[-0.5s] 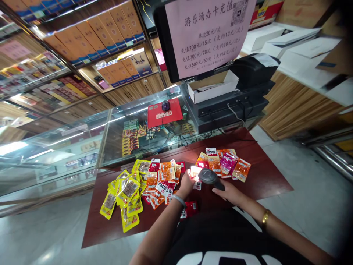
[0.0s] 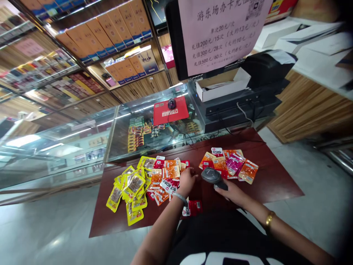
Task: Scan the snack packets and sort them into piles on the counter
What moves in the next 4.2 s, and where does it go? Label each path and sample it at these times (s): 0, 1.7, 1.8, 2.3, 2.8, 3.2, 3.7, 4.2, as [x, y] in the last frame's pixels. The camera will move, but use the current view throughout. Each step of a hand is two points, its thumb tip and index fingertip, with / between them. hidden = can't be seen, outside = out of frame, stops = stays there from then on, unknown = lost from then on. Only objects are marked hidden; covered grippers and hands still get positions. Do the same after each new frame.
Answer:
gray barcode scanner: [213, 177] hidden [205, 173] [207, 172] [207, 173] [201, 173] [207, 174] [207, 173]
orange snack packet: hidden [185, 171] [189, 172] [197, 167] hidden hidden hidden hidden
orange snack packet: [172, 166] [172, 166] [172, 166] [172, 166] [179, 167] [186, 168] [210, 160] [210, 160]
red snack packet: hidden hidden hidden [180, 159] [180, 159] [180, 159] [181, 160] [192, 164]
left hand: [197, 176]/[194, 170] [187, 178]/[180, 174] [187, 178]/[182, 175] [194, 173]/[192, 171] unknown

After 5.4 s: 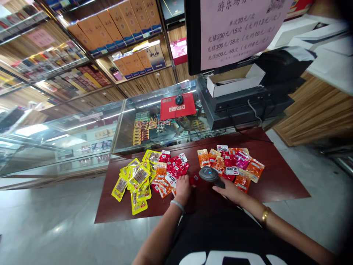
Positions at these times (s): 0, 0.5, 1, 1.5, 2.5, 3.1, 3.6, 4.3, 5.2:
gray barcode scanner: [210, 176] [209, 177] [203, 169] [202, 166] [203, 172] [205, 168] [209, 168] [206, 171] [208, 172]
red snack packet: [192, 179] [194, 172] hidden hidden hidden hidden hidden hidden hidden
red snack packet: [180, 162] [180, 162] [181, 159] [184, 156] [209, 153] [209, 153] [209, 153] [209, 153] hidden
red snack packet: hidden hidden hidden [180, 172] [184, 169] [192, 167] [214, 160] [214, 160] hidden
red snack packet: hidden hidden hidden hidden hidden [173, 169] [173, 169] [188, 172] [213, 160]
left hand: [192, 186]/[189, 180] [196, 177]/[190, 171] [182, 163]/[177, 156] [183, 154]/[183, 155] [185, 173]/[178, 167] [190, 163]/[190, 164] [198, 174]/[198, 168] [186, 168]/[186, 168] [191, 188]/[190, 185]
right hand: [213, 187]/[210, 179] [212, 188]/[209, 179] [205, 179]/[204, 174] [203, 175]/[202, 172] [205, 182]/[203, 177] [206, 179]/[204, 172] [209, 178]/[208, 173] [207, 182]/[205, 176] [209, 183]/[208, 179]

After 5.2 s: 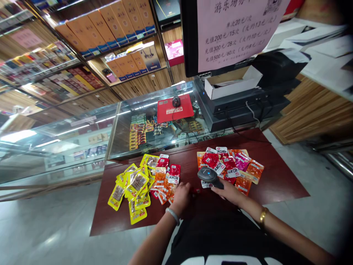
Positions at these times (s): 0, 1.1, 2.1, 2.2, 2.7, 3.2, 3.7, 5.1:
gray barcode scanner: [209, 176] [197, 178] [196, 173] [197, 173] [194, 176] [197, 176] [195, 176] hidden
red snack packet: [174, 174] [173, 174] [187, 174] hidden hidden hidden hidden hidden
orange snack packet: hidden [179, 195] [179, 195] [180, 191] [178, 182] [183, 175] [192, 177] hidden
orange snack packet: hidden hidden [168, 181] [168, 181] [168, 181] [168, 181] [170, 186] [186, 176]
left hand: [193, 192]/[191, 190] [176, 177]/[169, 172] [193, 175]/[192, 169] [185, 188]/[183, 180] [182, 179]/[178, 176] [190, 172]/[186, 166] [170, 184]/[166, 175] [189, 173]/[187, 170]
right hand: [211, 188]/[210, 183] [199, 189]/[198, 182] [198, 184]/[198, 179] [198, 185]/[199, 182] [196, 188]/[197, 184] [199, 188]/[199, 184] [197, 187]/[196, 182] unknown

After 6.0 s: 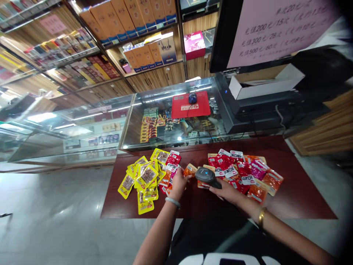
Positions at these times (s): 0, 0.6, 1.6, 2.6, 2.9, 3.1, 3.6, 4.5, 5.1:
gray barcode scanner: [207, 177] [207, 177] [208, 177] [211, 174] [212, 174] [212, 174] [212, 171] [209, 171] [211, 174]
orange snack packet: [190, 172] [204, 180] [204, 180] hidden hidden hidden hidden hidden hidden
red snack packet: hidden hidden [182, 176] [198, 171] [204, 170] hidden hidden hidden hidden
red snack packet: hidden hidden hidden [180, 159] [180, 159] [180, 157] [196, 166] hidden hidden
red snack packet: [174, 157] [174, 157] [174, 157] [174, 157] [174, 157] [174, 157] [174, 157] [176, 157] [186, 158]
left hand: [189, 176]/[184, 171] [190, 178]/[185, 171] [184, 170]/[185, 171] unknown
right hand: [209, 189]/[206, 181] [209, 189]/[207, 181] [210, 189]/[209, 184] [212, 187]/[210, 182] [214, 186]/[212, 181] [214, 186]/[212, 181] [213, 182]/[211, 177] [211, 182]/[210, 178] [212, 185]/[210, 180]

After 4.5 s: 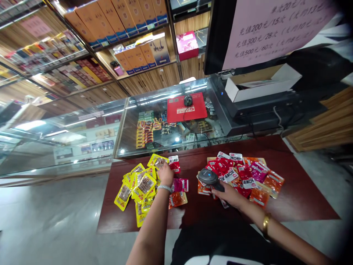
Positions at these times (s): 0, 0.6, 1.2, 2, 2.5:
gray barcode scanner: [210, 178] [212, 181] [214, 182] [212, 186] [213, 188]
red snack packet: [174, 163] [185, 164] [207, 163] hidden hidden
magenta snack packet: [180, 185] [180, 185] [180, 185] [190, 179] hidden
left hand: [174, 170]/[167, 166] [184, 167]/[181, 167] [203, 172]/[202, 169] [186, 175]/[186, 174] unknown
right hand: [212, 190]/[210, 185] [213, 194]/[211, 187] [217, 195]/[215, 189] [215, 200]/[213, 192] [216, 202]/[214, 195]

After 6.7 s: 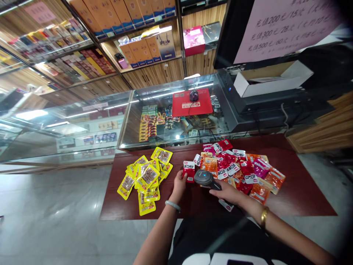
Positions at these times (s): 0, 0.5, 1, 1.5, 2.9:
gray barcode scanner: [206, 180] [207, 180] [203, 174] [197, 173] [183, 174]
left hand: [188, 173]/[187, 173] [190, 166]/[190, 165] [195, 173]/[194, 171] [178, 171]/[178, 169] unknown
right hand: [210, 192]/[206, 184] [211, 193]/[208, 186] [204, 186]/[203, 182] [198, 184]/[197, 181] [183, 186]/[184, 182]

